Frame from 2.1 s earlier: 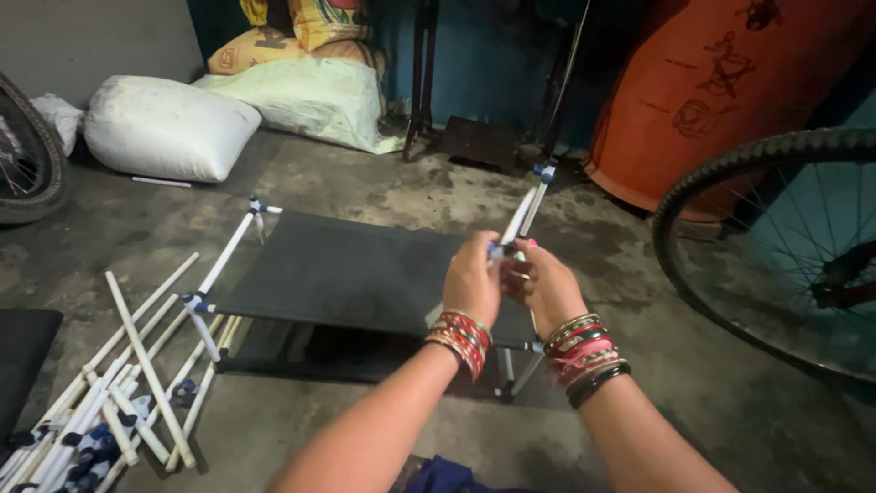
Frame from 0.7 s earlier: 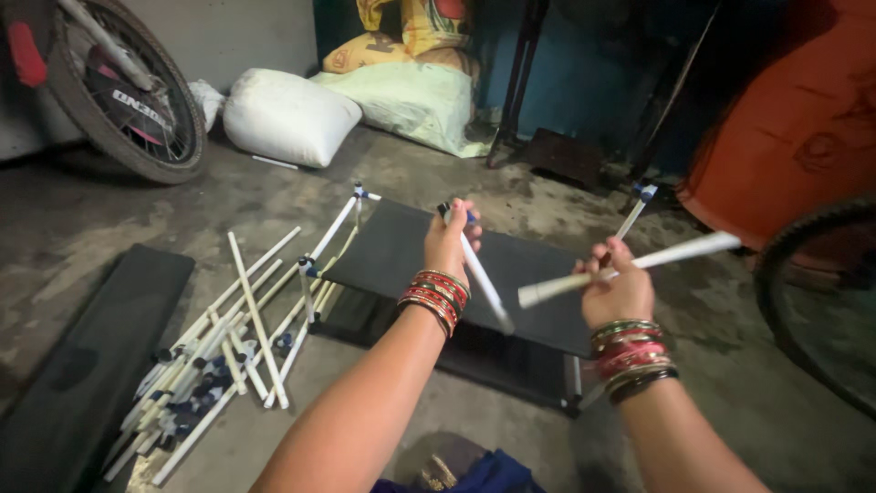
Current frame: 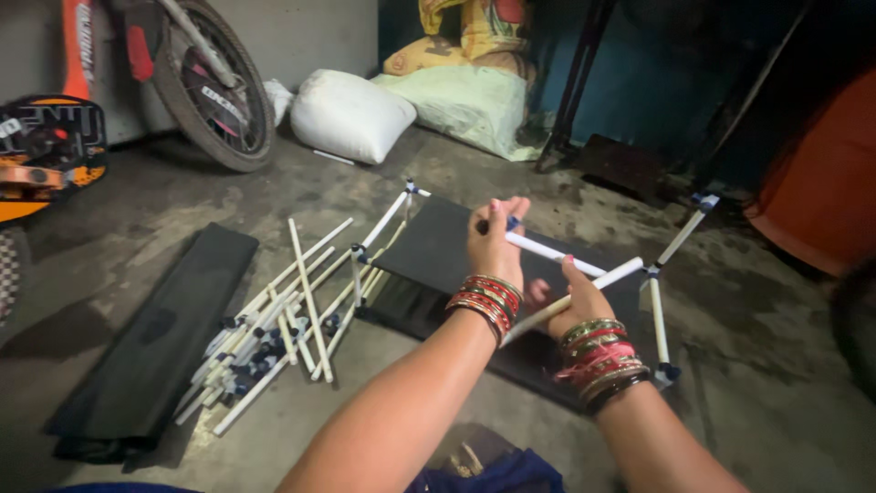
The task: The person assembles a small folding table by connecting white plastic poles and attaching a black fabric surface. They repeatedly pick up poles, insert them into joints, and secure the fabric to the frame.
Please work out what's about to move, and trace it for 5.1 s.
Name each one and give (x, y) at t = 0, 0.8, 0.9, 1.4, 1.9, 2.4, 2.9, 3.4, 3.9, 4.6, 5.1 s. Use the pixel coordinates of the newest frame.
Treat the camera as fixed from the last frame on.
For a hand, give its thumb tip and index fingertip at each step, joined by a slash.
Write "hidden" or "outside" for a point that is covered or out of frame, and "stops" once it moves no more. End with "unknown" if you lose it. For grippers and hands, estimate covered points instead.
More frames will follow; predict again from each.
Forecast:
white plastic pole: (572, 300) (566, 268) (561, 259) (543, 257) (496, 256) (438, 256) (374, 234) (278, 308) hidden hidden hidden
white plastic pole: (558, 256) (551, 254) (544, 246) (524, 245) (479, 247) (426, 281) (358, 249) (269, 307) hidden hidden hidden
blue and white corner connector: (502, 226) (478, 248) (477, 251) (461, 260) (415, 262) (364, 289) hidden hidden hidden hidden hidden
left hand: (492, 206)/(499, 211) (491, 241)/(489, 240) (472, 223)/(481, 250) (459, 234)/(459, 254) (423, 256)/(428, 256) (372, 272)/(376, 267) (359, 280)/(351, 268) (262, 330)/(257, 323) (267, 311)/(265, 295) (337, 260)/(331, 247) (523, 258)/(519, 247)
right hand: (571, 267)/(567, 278) (551, 250)/(552, 242) (543, 246)/(547, 236) (522, 246)/(527, 236) (475, 247)/(481, 236) (424, 267)/(425, 261) (359, 265)/(358, 263) (352, 295)/(354, 291) (373, 296)/(373, 293) (443, 263)/(441, 261) (634, 279)/(634, 276)

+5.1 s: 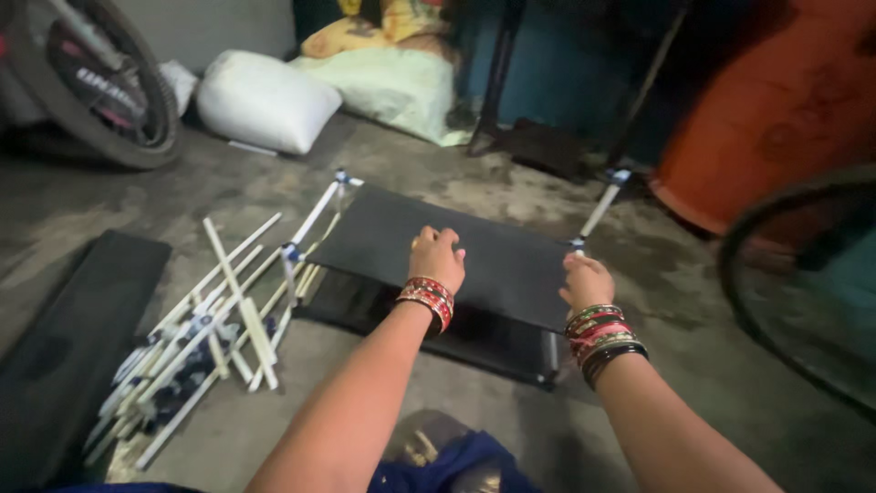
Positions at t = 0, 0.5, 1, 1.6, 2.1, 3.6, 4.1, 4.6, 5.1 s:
white plastic pole: (600, 210) (600, 210) (600, 210) (619, 217) (619, 218) (631, 209) (622, 236) (619, 221) (619, 227)
blue and white corner connector: (619, 177) (619, 177) (619, 177) (644, 184) (638, 187) (661, 183) (650, 206) (642, 194) (634, 196)
left hand: (460, 251)/(456, 240) (483, 268)/(477, 253) (498, 244)/(496, 228) (511, 252)/(512, 224) (511, 253)/(515, 230) (505, 236)/(506, 232) (567, 239)/(575, 223) (620, 224)/(615, 224) (622, 236)/(626, 225)
right hand: (568, 261)/(567, 257) (595, 278)/(592, 273) (599, 243)/(616, 232) (621, 203)/(614, 208) (616, 195)/(608, 216) (624, 189)/(624, 215) (584, 265)/(588, 257) (571, 276)/(571, 271) (577, 280)/(579, 277)

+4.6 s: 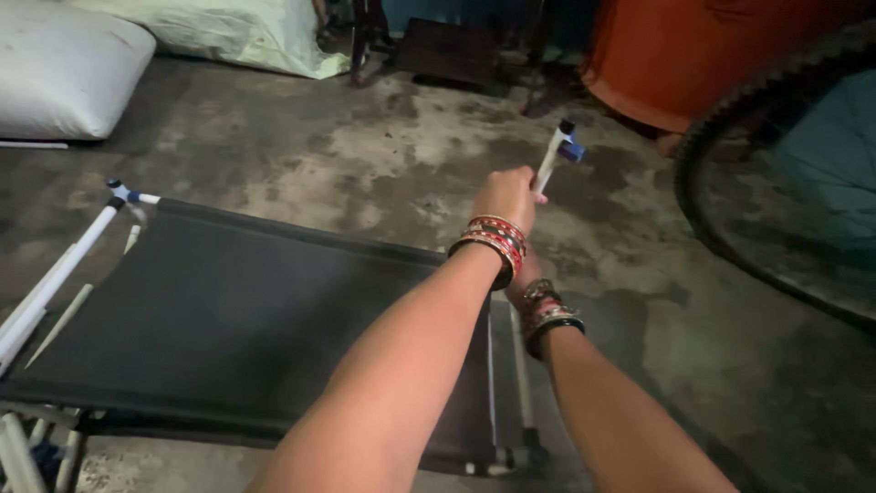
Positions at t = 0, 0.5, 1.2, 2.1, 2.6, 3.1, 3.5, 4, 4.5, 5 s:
white plastic pole: (538, 186) (539, 193) (544, 191) (542, 190) (535, 194) (522, 169) (464, 213) (330, 256) (109, 342) outside
blue and white corner connector: (565, 141) (553, 145) (564, 147) (555, 142) (557, 145) (514, 107) (475, 164) (414, 232) (211, 297) (84, 343)
left hand: (540, 191)/(534, 189) (546, 206)/(550, 187) (536, 192)/(536, 191) (552, 204)/(541, 180) (550, 204)/(530, 186) (546, 180)/(520, 175) (469, 243)/(455, 218) (321, 266)/(331, 255) (85, 322)/(93, 343) outside
right hand: (495, 252)/(496, 244) (504, 257)/(508, 250) (498, 252)/(501, 240) (498, 260)/(505, 240) (492, 257)/(498, 245) (493, 252)/(501, 241) (521, 251)/(553, 229) (422, 208)/(409, 203) (208, 297)/(206, 269) (81, 331)/(81, 316)

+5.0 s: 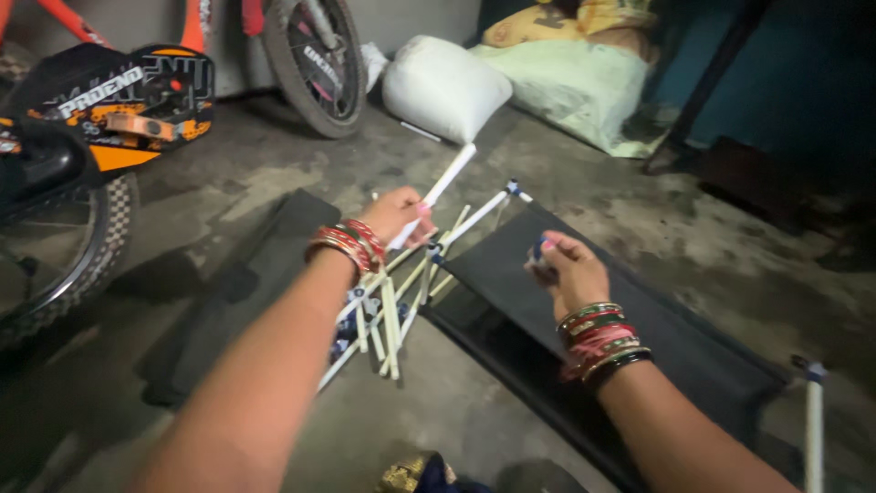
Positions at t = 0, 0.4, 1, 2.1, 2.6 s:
white plastic pole: (431, 197) (485, 200) (340, 271) hidden hidden
blue and white corner connector: (541, 252) (471, 234) (357, 289) hidden hidden
black fabric rack with white frame: (609, 329) (609, 329) (609, 329) (606, 285) (609, 280)
left hand: (427, 209)/(426, 212) (477, 226)/(465, 216) (351, 278)/(342, 280) (479, 261)/(476, 253) (478, 260)/(476, 255)
right hand: (547, 245)/(545, 236) (492, 203)/(468, 212) (476, 269)/(459, 300) (566, 306)/(554, 309) (482, 282)/(481, 252)

